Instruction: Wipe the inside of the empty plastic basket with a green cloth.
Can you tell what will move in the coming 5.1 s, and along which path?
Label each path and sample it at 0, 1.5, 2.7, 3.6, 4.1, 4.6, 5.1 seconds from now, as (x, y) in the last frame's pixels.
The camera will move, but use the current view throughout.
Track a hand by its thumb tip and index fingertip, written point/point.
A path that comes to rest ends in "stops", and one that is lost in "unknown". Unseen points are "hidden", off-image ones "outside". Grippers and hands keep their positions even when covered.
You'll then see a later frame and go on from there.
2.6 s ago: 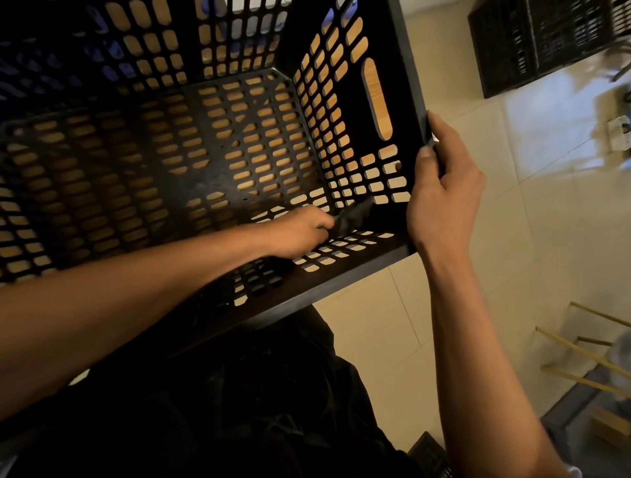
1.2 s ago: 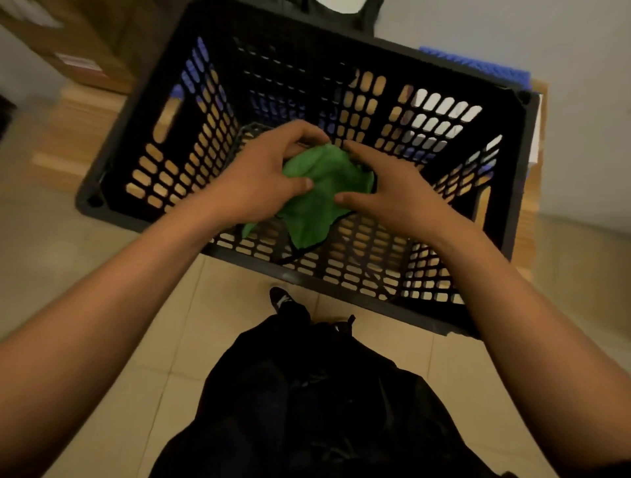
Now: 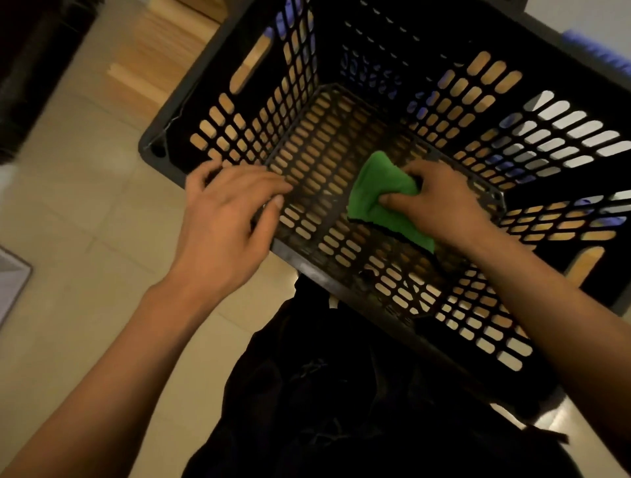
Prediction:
black plastic basket: (394, 177) (396, 183) (370, 168) (377, 172) (384, 176) (406, 170) (429, 172)
green cloth with dark backing: (385, 199) (329, 250) (261, 203) (262, 204) (273, 210) (271, 213) (334, 201)
left hand: (274, 194)/(284, 186) (267, 194)/(263, 158) (202, 196)/(160, 156) (201, 194)/(161, 159) (198, 192)/(157, 154) (201, 191)/(157, 152) (202, 191)/(160, 148)
right hand: (382, 194)/(389, 181) (340, 248)/(317, 237) (281, 214)/(259, 202) (272, 216)/(251, 193) (285, 218)/(270, 205) (274, 194)/(246, 182) (341, 179)/(315, 146)

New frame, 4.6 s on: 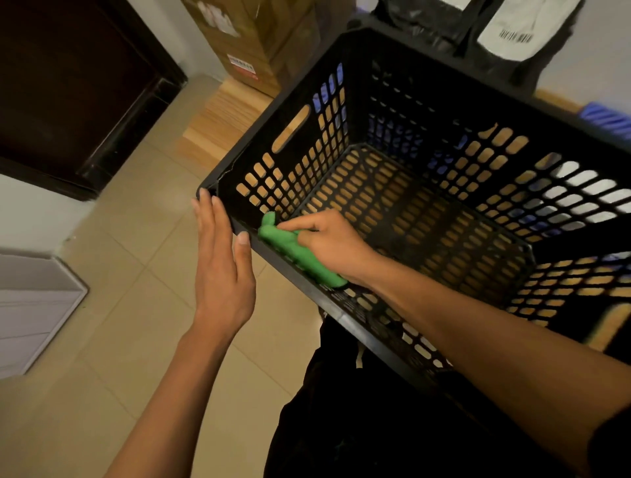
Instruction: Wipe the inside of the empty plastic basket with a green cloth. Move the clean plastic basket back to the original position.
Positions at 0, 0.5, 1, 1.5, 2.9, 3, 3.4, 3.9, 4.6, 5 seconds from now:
black plastic basket: (429, 222) (452, 225) (452, 225) (452, 225) (452, 225) (452, 225) (452, 225) (452, 225) (409, 229) (422, 256)
green cloth with dark backing: (298, 252) (352, 244) (241, 255) (50, 220) (205, 132) (207, 136) (185, 131) (136, 141) hidden hidden
left hand: (240, 229)/(211, 197) (241, 229)/(214, 194) (225, 256)/(205, 187) (39, 205)/(25, 196) (195, 134)/(208, 113) (200, 135)/(213, 122) (196, 111)/(211, 103) (197, 106)/(214, 102) (453, 90)/(510, 66) (489, 121)/(557, 127)
right hand: (301, 236)/(279, 224) (360, 226)/(337, 197) (248, 208)/(223, 201) (95, 226)/(100, 177) (226, 138)/(247, 131) (228, 142)/(249, 133) (186, 137)/(199, 117) (206, 231)/(214, 214) (336, 268)/(387, 341) (358, 335)/(412, 399)

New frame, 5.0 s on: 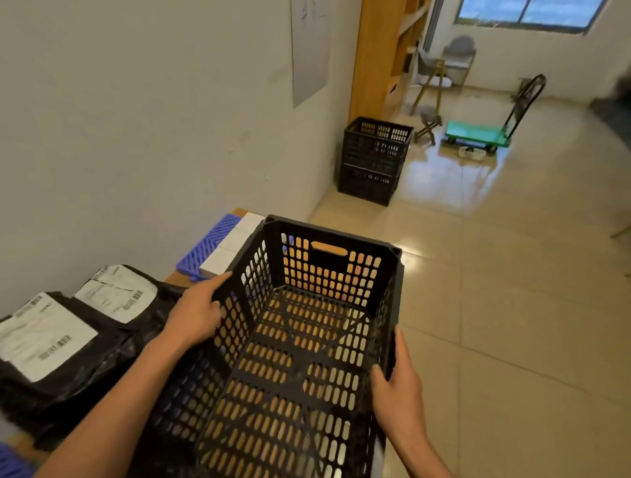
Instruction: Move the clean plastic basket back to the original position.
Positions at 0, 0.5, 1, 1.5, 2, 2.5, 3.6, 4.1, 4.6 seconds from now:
black plastic basket: (291, 355) (357, 329) (438, 302) (460, 261) (471, 217) (468, 179) (445, 138) (420, 124) (398, 122)
left hand: (217, 302)/(229, 270) (307, 274)/(315, 247) (419, 240)/(420, 215) (437, 199)/(437, 180) (456, 157)/(457, 143) (458, 127)/(455, 116) (437, 95)/(439, 86) (411, 93)/(412, 83) (393, 88)/(387, 83)
right hand: (373, 364)/(394, 321) (469, 338)/(490, 303) (576, 299)/(606, 268) (563, 234)/(585, 207) (559, 186)/(575, 167) (540, 139)/(552, 114) (492, 95)/(496, 80) (452, 77)/(452, 63) (423, 76)/(417, 66)

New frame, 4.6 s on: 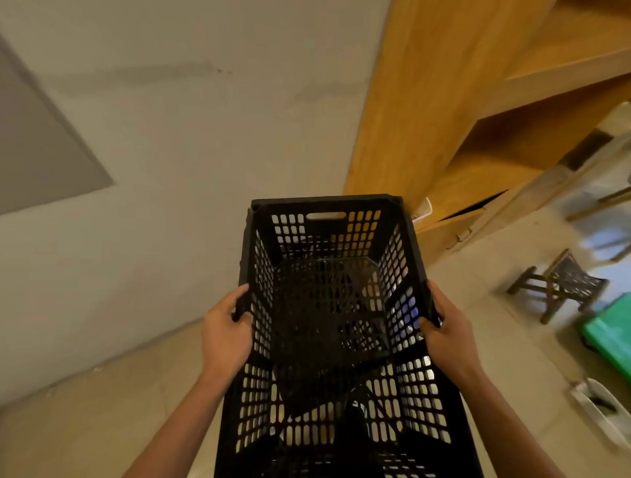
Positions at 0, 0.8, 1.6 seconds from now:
black plastic basket: (333, 335) (326, 274) (326, 273)
left hand: (247, 313)/(248, 283) (253, 286)/(247, 264) (258, 285)/(246, 266)
right hand: (420, 322)/(414, 279) (378, 249)/(376, 221) (379, 247)/(378, 220)

